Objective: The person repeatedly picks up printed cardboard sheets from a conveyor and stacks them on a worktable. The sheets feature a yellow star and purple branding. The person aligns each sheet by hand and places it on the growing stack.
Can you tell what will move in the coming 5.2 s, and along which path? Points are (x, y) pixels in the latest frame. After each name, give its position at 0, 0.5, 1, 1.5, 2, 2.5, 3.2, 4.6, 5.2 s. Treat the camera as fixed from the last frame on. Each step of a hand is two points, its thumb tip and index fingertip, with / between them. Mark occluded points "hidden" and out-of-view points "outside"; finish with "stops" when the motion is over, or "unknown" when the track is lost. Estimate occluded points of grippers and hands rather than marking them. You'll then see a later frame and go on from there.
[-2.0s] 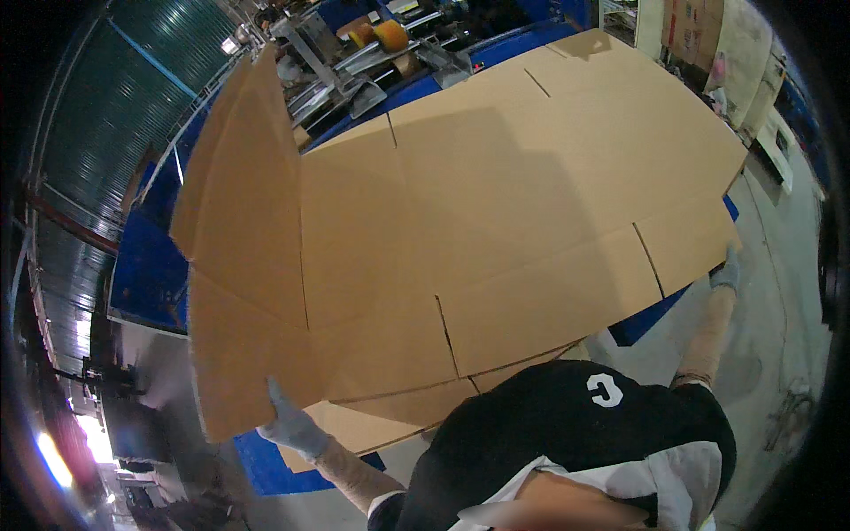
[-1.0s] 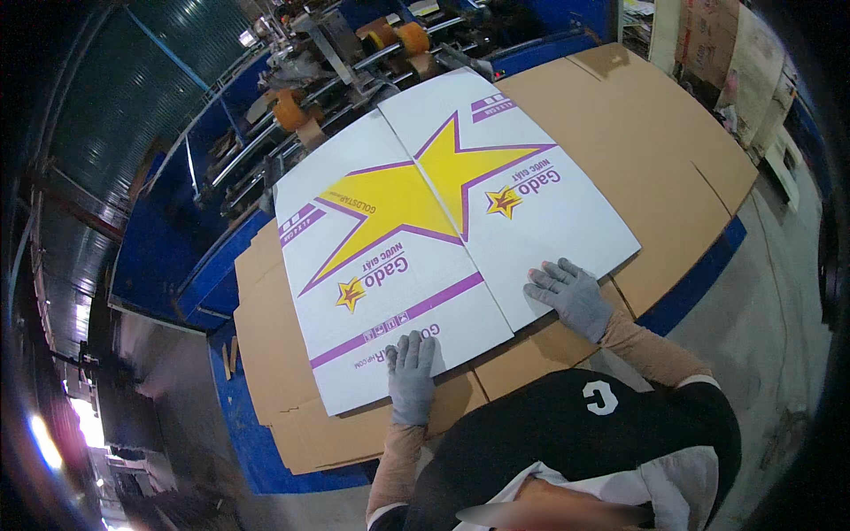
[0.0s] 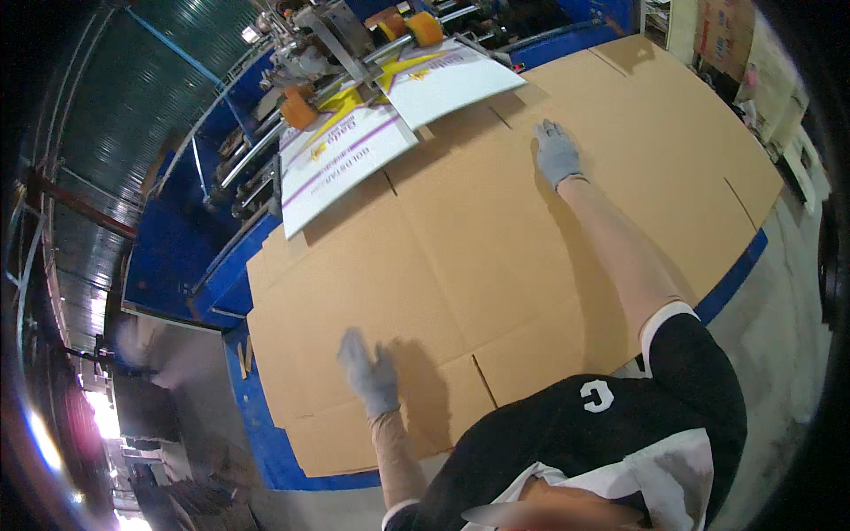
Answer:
cardboard box sheet with yellow star print: (491, 246) (500, 268) (509, 251) (464, 260) (489, 258) (490, 262) (483, 256) (472, 252) (466, 246)
left hand: (378, 348)/(352, 334) (332, 454)/(323, 464) (310, 467)/(297, 465) (326, 480)/(309, 469) (445, 425)/(452, 396) (320, 423)/(303, 419) (398, 404)/(393, 383) (451, 180)/(461, 183) (453, 137)/(457, 148)
right hand: (542, 146)/(536, 130) (537, 337)/(522, 332) outside (581, 477)/(543, 474) (493, 155)/(471, 177) (711, 241)/(719, 236) (670, 242)/(672, 216) (560, 168)/(563, 152) (533, 110)/(538, 117)

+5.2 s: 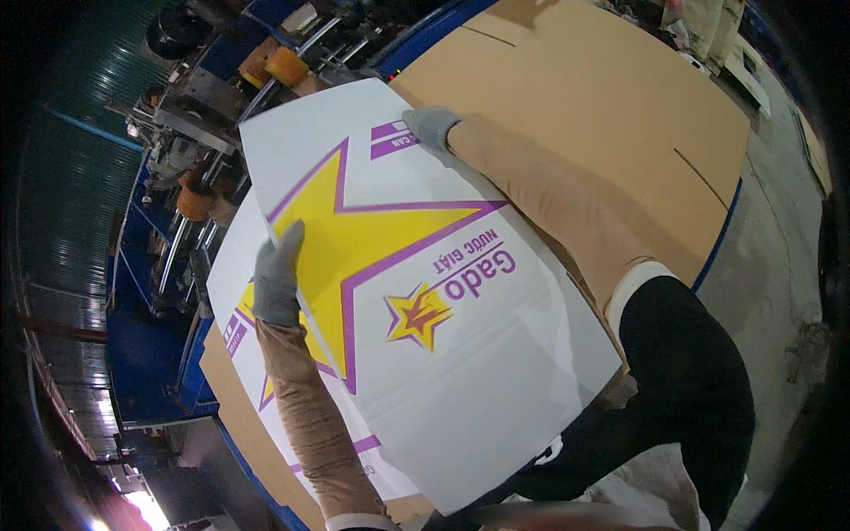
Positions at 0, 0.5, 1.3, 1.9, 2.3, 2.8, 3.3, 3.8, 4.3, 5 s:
cardboard box sheet with yellow star print: (379, 299) (406, 294) (370, 317) (341, 388) (344, 386) (362, 408) (350, 408) stops
cardboard box sheet with yellow star print: (571, 133) (571, 133) (571, 133) (571, 133) (571, 133) (571, 133) (571, 133) (571, 133) (501, 508) (526, 517)
left hand: (296, 232)/(312, 232) (296, 283)/(319, 276) (355, 287)/(328, 281) (371, 377)/(338, 359) (422, 460)/(379, 441) (394, 448)/(371, 428) (421, 518)/(389, 520) outside outside outside
right hand: (406, 129)/(418, 132) (464, 197)/(475, 215) (478, 197)/(489, 185) (503, 305)/(492, 271) (559, 346)/(529, 332) (547, 321)/(515, 310) (560, 260)/(558, 233) (611, 392)/(609, 379) (600, 476)/(595, 470) (529, 489)/(499, 467)

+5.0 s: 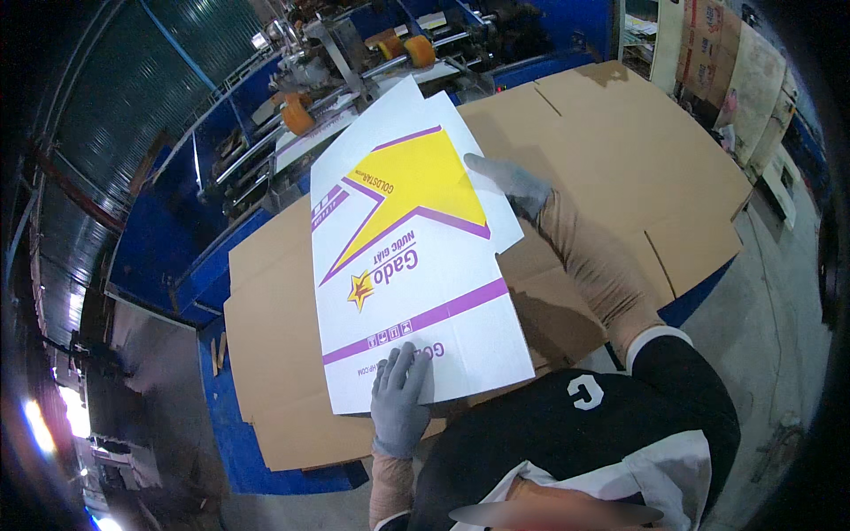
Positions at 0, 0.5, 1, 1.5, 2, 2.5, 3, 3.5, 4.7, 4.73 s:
cardboard box sheet with yellow star print: (465, 239) (465, 241) (528, 190) (466, 227) (470, 239) (487, 209) (469, 208) (482, 199) (455, 197) (451, 199)
left hand: (418, 387)/(424, 354) (297, 374)/(282, 367) (282, 390)/(267, 385) (425, 364)/(437, 339) (418, 369)/(427, 341) (403, 222)/(402, 225) (414, 135)/(412, 139) (408, 168)/(417, 173) (442, 226)/(415, 214) (441, 231)/(413, 219)
right hand: (471, 152)/(451, 172) (683, 229)/(689, 220) (719, 227)/(721, 216) (589, 268)/(568, 244) (548, 308)/(527, 296) (512, 261)/(509, 251) (508, 131)/(508, 134) (506, 122)/(512, 136) (537, 202)/(544, 179) (538, 206)/(544, 181)

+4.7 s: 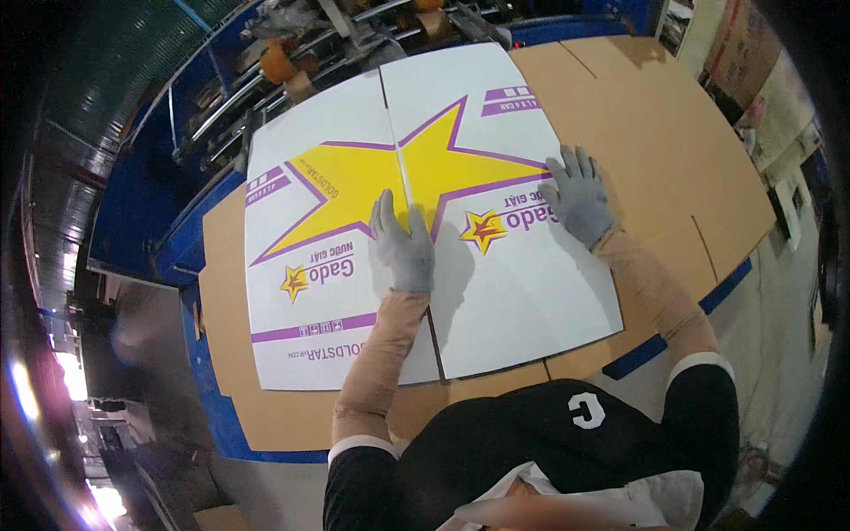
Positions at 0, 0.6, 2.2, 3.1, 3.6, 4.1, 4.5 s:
cardboard box sheet with yellow star print: (418, 226) (365, 342) (267, 268) (267, 268) (267, 268) hidden hidden
cardboard box sheet with yellow star print: (637, 173) (637, 173) (393, 344) (470, 261) (443, 262) (434, 275) (454, 257)
left hand: (422, 215)/(391, 198) (404, 370)/(383, 326) (284, 480)/(270, 470) (413, 464)/(412, 451) (214, 453)/(208, 448) (304, 452)/(286, 440) (407, 429)/(417, 411)
right hand: (541, 196)/(553, 167) (569, 316)/(567, 268) (564, 296)/(568, 277) (525, 245)/(492, 228) (728, 351)/(729, 344) (711, 389)/(736, 370) (557, 397)/(541, 382)

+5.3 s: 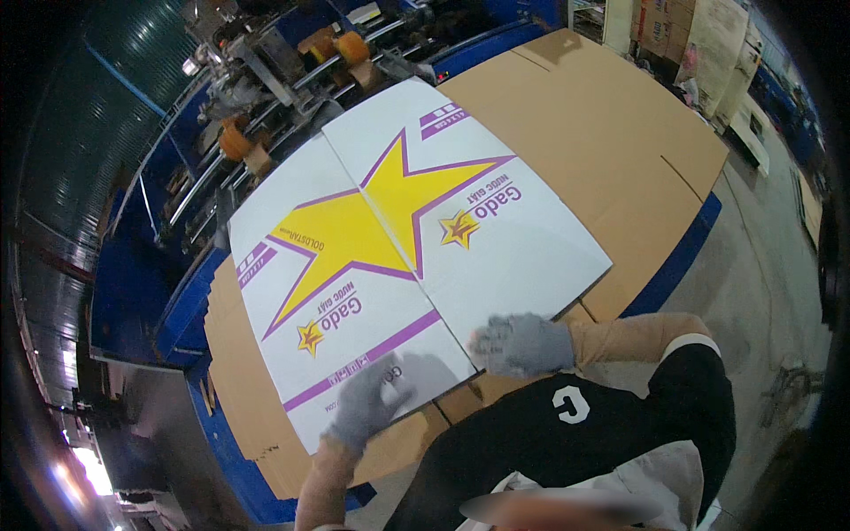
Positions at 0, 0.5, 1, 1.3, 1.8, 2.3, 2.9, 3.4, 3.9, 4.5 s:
cardboard box sheet with yellow star print: (405, 259) (396, 232) (399, 242) (421, 230) (422, 231) (393, 244) (387, 276) (408, 313) (401, 315) (422, 444)
left hand: (406, 385)/(387, 353) (349, 151)/(360, 155) (359, 176)/(368, 181) (374, 183)/(383, 187) (390, 214)/(401, 216) (410, 220)/(377, 208) (428, 414)/(392, 376) (416, 391)/(398, 366) (405, 478)/(382, 471) outside
right hand: (501, 362)/(479, 352) (470, 129)/(474, 130) (431, 103)/(444, 115) (490, 150)/(497, 172) (501, 157)/(492, 172) (499, 181)/(502, 153) (560, 313)/(542, 265) (551, 286)/(536, 246) (526, 248)/(529, 226) (602, 373)/(604, 353)

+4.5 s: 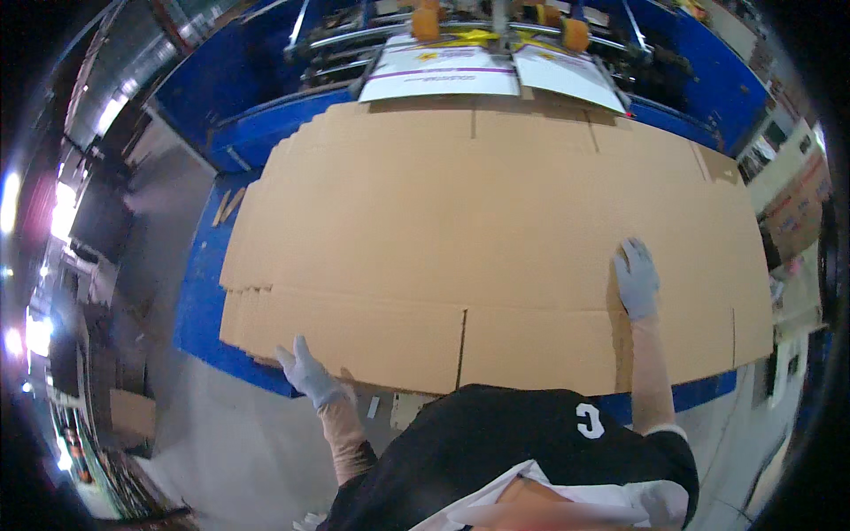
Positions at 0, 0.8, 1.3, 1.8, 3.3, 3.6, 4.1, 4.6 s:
cardboard box sheet with yellow star print: (498, 239) (482, 244) (508, 231) (503, 238) (493, 222) (474, 223) (439, 214) (448, 235)
left hand: (296, 340)/(281, 339) (274, 344)/(255, 311) (412, 349)/(432, 318) (300, 289)/(284, 271) (424, 324)/(449, 299) (452, 265)/(444, 230) (526, 103)/(522, 115) (522, 126)/(516, 130)
right hand: (620, 258)/(628, 243) (657, 283)/(621, 280) (602, 160)/(571, 165) (702, 331)/(707, 326) (575, 333)/(566, 308) (543, 356)/(532, 335) (621, 152)/(621, 159) (611, 125)/(604, 143)

